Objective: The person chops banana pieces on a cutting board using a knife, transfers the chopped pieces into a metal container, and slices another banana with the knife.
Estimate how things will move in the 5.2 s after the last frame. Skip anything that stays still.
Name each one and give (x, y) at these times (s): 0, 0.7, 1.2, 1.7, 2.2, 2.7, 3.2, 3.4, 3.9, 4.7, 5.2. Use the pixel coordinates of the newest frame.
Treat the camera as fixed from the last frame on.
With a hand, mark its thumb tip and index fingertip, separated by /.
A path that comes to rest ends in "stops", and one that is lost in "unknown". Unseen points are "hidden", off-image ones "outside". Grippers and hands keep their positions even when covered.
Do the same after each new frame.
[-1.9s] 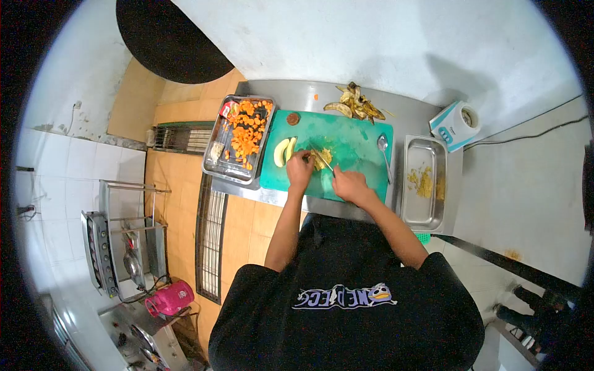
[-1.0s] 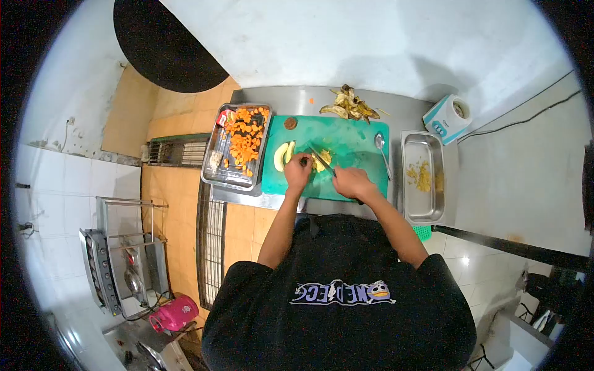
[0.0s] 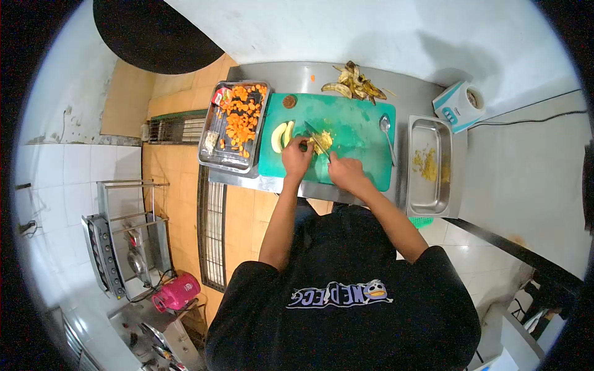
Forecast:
black-handled kitchen knife: (323, 148) (331, 163) (334, 163) (329, 161) (325, 156) (325, 155) (327, 155) (328, 164) (328, 162) (329, 168) (328, 167)
right hand: (331, 165)/(335, 161) (342, 179)/(346, 173) (346, 180)/(350, 175) (340, 177)/(346, 172) (334, 176)/(340, 170) (332, 175)/(341, 169) (333, 169)/(341, 166) (334, 180)/(341, 175) stops

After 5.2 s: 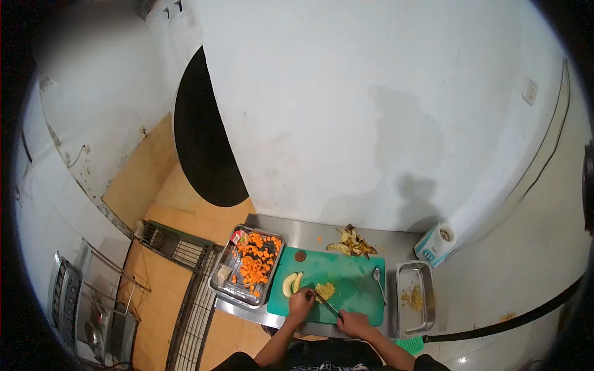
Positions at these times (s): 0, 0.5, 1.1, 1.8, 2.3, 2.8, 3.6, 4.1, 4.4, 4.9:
right hand: (337, 320)/(342, 317) (334, 318)/(339, 315) (336, 320)/(342, 316) (340, 314)/(345, 311) (348, 323)/(354, 320) (346, 318)/(351, 316) (337, 315)/(343, 310) (340, 321)/(346, 316) (336, 322)/(341, 316) (332, 320)/(338, 316)

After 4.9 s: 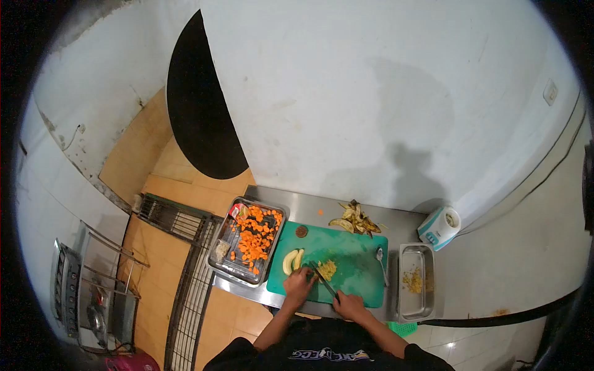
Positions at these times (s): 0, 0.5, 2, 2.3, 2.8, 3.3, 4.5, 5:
black-handled kitchen knife: (328, 286) (327, 285) (351, 285) (351, 279) (348, 285) (344, 284) (340, 284) (346, 285)
left hand: (317, 278)/(310, 270) (318, 277)/(314, 273) (323, 281)/(322, 264) (320, 275)/(316, 259) (327, 283)/(321, 263) (312, 275)/(314, 261) (292, 262)/(329, 262) (269, 262)/(299, 254)
right hand: (333, 300)/(339, 296) (334, 299)/(339, 295) (370, 307)/(364, 289) (365, 300)/(363, 282) (357, 303)/(358, 285) (353, 300)/(350, 292) (348, 298)/(342, 286) (352, 299)/(352, 285)

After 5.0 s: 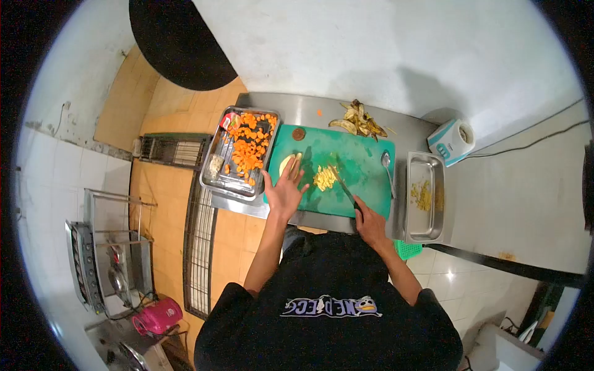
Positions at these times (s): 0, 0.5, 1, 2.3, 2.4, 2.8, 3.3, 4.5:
black-handled kitchen knife: (349, 194) (341, 186) (340, 184) (342, 182) (334, 191) (338, 187) (346, 185) (351, 182)
left hand: (260, 169)/(294, 158) (281, 168)/(309, 163) (291, 164)/(321, 163) (318, 182)/(300, 157) (318, 180)/(298, 159) (313, 175)/(295, 157) (329, 180)/(294, 151) (334, 185)/(293, 152)
right hand: (355, 210)/(355, 194) (348, 201)/(348, 185) (349, 197)/(348, 184) (352, 198)/(349, 183) (346, 205)/(342, 191) (349, 203)/(345, 188) (360, 200)/(349, 188) (362, 197)/(353, 183)

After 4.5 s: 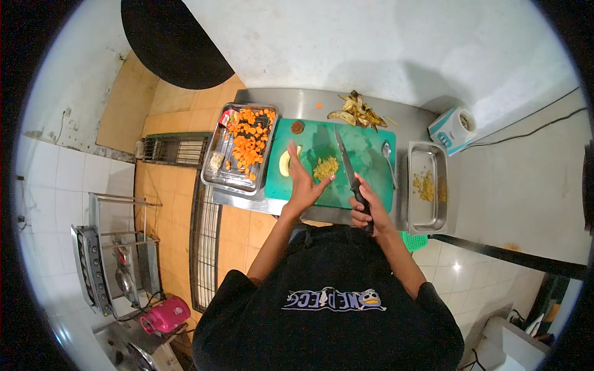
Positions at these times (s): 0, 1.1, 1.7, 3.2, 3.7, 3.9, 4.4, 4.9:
black-handled kitchen knife: (350, 173) (338, 180) (337, 175) (334, 180) (331, 180) stops
left hand: (334, 177)/(290, 145) (332, 176)/(289, 149) (333, 172)/(291, 146) (323, 191)/(312, 171) (324, 187)/(316, 172) (323, 187)/(314, 170) (320, 189)/(309, 171) (320, 190)/(310, 172)
right hand: (361, 187)/(352, 174) (350, 199)/(349, 176) (346, 195)/(347, 174) (349, 205)/(341, 182) (347, 202)/(338, 184) stops

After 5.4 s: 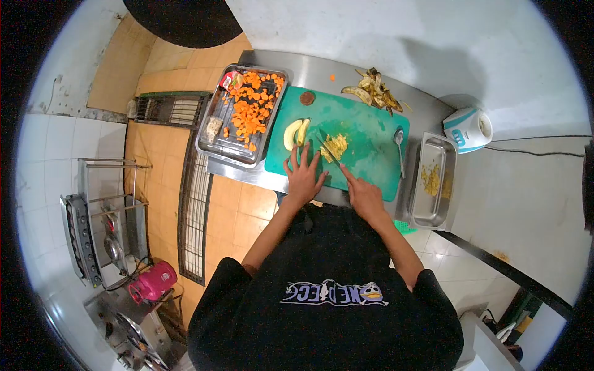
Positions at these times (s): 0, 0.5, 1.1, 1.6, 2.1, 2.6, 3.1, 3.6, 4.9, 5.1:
black-handled kitchen knife: (335, 160) (335, 166) (346, 150) (344, 152) (345, 150) (344, 151) (342, 152) (342, 152) (364, 147) (362, 145)
left hand: (325, 172)/(317, 152) (322, 171)/(313, 152) (327, 158)/(320, 137) (330, 154)/(324, 135) (330, 153)/(323, 135) (329, 153)/(324, 137) (331, 154)/(325, 138) (331, 155)/(325, 140) (326, 176)/(318, 150) (327, 175)/(315, 148)
right hand: (349, 187)/(342, 166) (351, 188)/(343, 168) (358, 173)/(353, 152) (359, 174)/(351, 154) (362, 172)/(353, 154) (362, 173)/(352, 155) (359, 175)/(350, 155) (360, 175)/(351, 155) (371, 168)/(372, 149) (365, 172)/(366, 152)

